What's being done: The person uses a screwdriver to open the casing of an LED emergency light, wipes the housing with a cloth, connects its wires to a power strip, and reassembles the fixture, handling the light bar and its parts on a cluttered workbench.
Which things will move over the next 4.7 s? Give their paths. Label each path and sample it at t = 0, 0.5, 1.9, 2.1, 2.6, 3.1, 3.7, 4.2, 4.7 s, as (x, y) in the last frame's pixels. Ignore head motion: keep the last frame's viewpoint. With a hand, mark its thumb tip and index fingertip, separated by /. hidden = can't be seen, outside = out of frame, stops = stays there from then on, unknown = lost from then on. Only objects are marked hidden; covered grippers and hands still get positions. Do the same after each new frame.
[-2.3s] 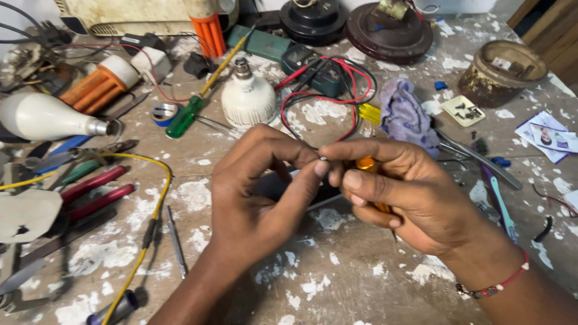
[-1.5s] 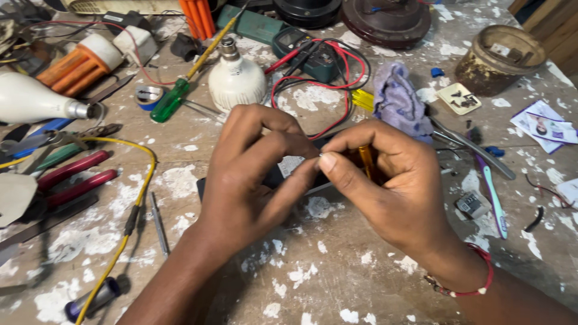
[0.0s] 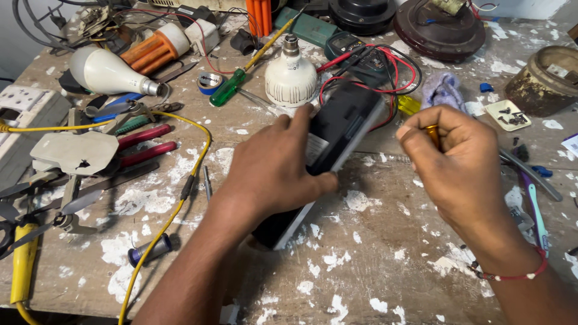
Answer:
black and white LED emergency light: (318, 162) (260, 168) (267, 155) (267, 154) (271, 154) (277, 143) (270, 141) (272, 149) (270, 155)
small orange precision screwdriver: (432, 135) (406, 157) (373, 181) (365, 182) (332, 162) (339, 164) (338, 168) (338, 171) (330, 172)
left hand: (330, 185)/(302, 113) (286, 160)/(242, 96) (288, 151)/(238, 114) (291, 151)/(237, 117) (276, 127)/(244, 151) (286, 134)/(252, 142) (282, 138)/(242, 137) (282, 145)/(245, 148) (276, 148)/(245, 157)
right hand: (402, 132)/(401, 138) (374, 156)/(376, 157) (344, 192)/(348, 189) (334, 193)/(340, 189) (312, 163)/(313, 163) (316, 162)/(320, 157) (311, 166)/(317, 159) (313, 175)/(315, 164) (308, 179)/(312, 169)

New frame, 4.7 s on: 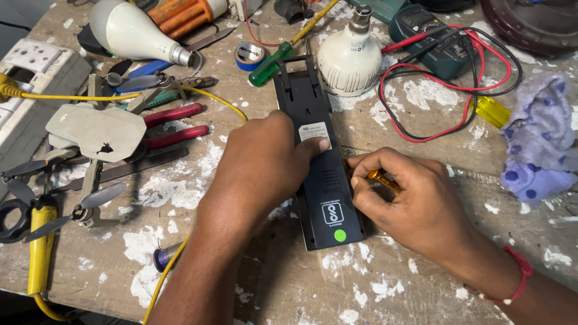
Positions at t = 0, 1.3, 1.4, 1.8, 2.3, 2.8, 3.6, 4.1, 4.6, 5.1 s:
small orange precision screwdriver: (386, 182) (395, 198) (400, 191) (424, 161) (392, 179) (396, 193) (393, 197) (387, 203) (388, 214) (374, 226)
left hand: (324, 146)/(284, 150) (327, 159)/(286, 154) (327, 159)/(285, 153) (334, 164)/(283, 124) (338, 169)/(305, 157) (336, 169)/(306, 157) (331, 171)/(301, 165) (331, 169)/(304, 156) (332, 168)/(303, 158) (328, 168)/(299, 160)
right hand: (356, 186)/(362, 175) (373, 226)/(367, 213) (380, 212)/(360, 189) (415, 159)/(394, 134) (411, 176)/(406, 144) (425, 183)/(411, 155) (427, 191)/(411, 167) (412, 204)/(398, 180) (394, 222)/(391, 195) (375, 235)/(389, 215)

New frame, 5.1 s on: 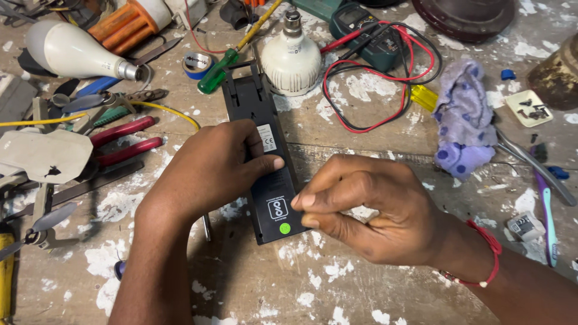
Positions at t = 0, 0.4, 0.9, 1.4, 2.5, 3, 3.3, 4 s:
small orange precision screwdriver: (305, 215) (311, 208) (315, 204) stops
right hand: (310, 222)/(314, 203) (322, 205)/(325, 191) (327, 220)/(336, 196) (323, 214)/(333, 188) (329, 216)/(338, 193) (324, 214)/(339, 189) (324, 214)/(335, 191) (321, 209)/(336, 189)

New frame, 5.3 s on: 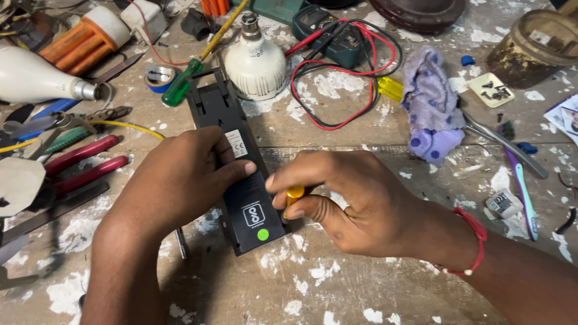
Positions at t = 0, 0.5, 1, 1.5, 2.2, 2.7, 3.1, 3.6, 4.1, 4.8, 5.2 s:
black and white LED emergency light: (238, 164) (238, 164) (237, 163) (236, 165) (236, 164) (237, 164) (240, 162) (238, 164) (268, 148) (300, 145) (300, 146)
small orange precision screwdriver: (292, 202) (293, 206) (296, 208) (292, 205) (288, 209) (285, 202) (292, 166) (260, 177) (313, 149) (337, 146) (346, 142)
left hand: (255, 169)/(222, 172) (254, 169)/(221, 174) (234, 154)/(204, 174) (226, 154)/(199, 171) (224, 153)/(200, 163) (226, 151)/(197, 164) (217, 132)/(191, 151) (237, 137)/(205, 162) (164, 82)/(152, 87) (162, 54)/(166, 29) (182, 63)/(169, 25)
right hand: (287, 209)/(281, 181) (291, 207)/(287, 186) (298, 205)/(299, 194) (308, 215)/(280, 180) (294, 210)/(293, 183) (309, 197)/(289, 177) (271, 173)/(271, 148) (228, 238)/(266, 134) (303, 180)/(287, 120) (352, 182)/(303, 108) (362, 183)/(312, 106)

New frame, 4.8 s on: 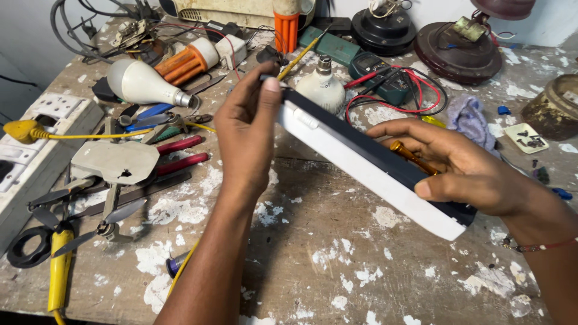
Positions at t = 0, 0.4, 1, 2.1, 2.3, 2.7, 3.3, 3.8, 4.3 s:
black and white LED emergency light: (368, 161) (367, 162) (353, 160) (329, 162) (329, 162) (326, 165) (328, 167) (334, 166) (334, 182)
small orange precision screwdriver: (414, 159) (415, 159) (403, 163) (371, 174) (377, 152) (374, 164) (382, 174) stops
purple dotted cloth: (470, 119) (470, 119) (470, 119) (470, 119) (470, 119) (470, 119) (470, 119) (530, 115) (360, 157)
left hand: (274, 82)/(273, 65) (291, 90)/(279, 62) (274, 85)/(275, 76) (268, 91)/(269, 80) (266, 93)/(265, 83) (266, 94)/(267, 84) (268, 94)/(271, 84) (272, 93)/(274, 82) (274, 94)/(273, 83)
right hand: (416, 191)/(369, 133) (420, 195)/(374, 133) (406, 198)/(362, 134) (353, 196)/(349, 130) (377, 163)/(361, 139) (374, 169)/(365, 150) (444, 127)/(478, 99) (517, 99)/(527, 76) (347, 143)/(342, 92)

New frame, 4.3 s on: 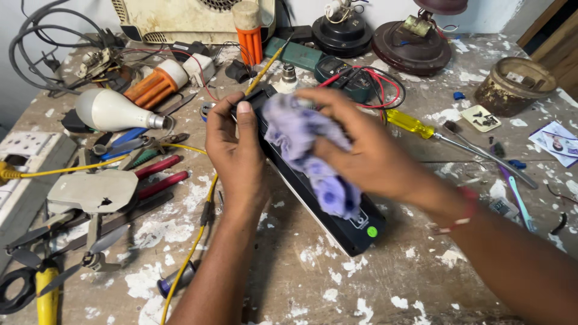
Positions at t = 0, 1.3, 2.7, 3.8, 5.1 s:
black and white LED emergency light: (312, 181) (308, 162) (302, 186) (296, 190) (264, 152)
purple dotted cloth: (312, 152) (313, 142) (281, 108) (273, 111) (292, 172)
left hand: (243, 105)/(241, 95) (221, 111)/(227, 101) (272, 102)/(290, 104) (278, 111)/(292, 108) (188, 115)/(221, 101)
right hand: (315, 142)/(304, 96) (308, 117)/(298, 132) (307, 104)/(308, 78) (305, 117)/(296, 90) (288, 133)/(276, 156)

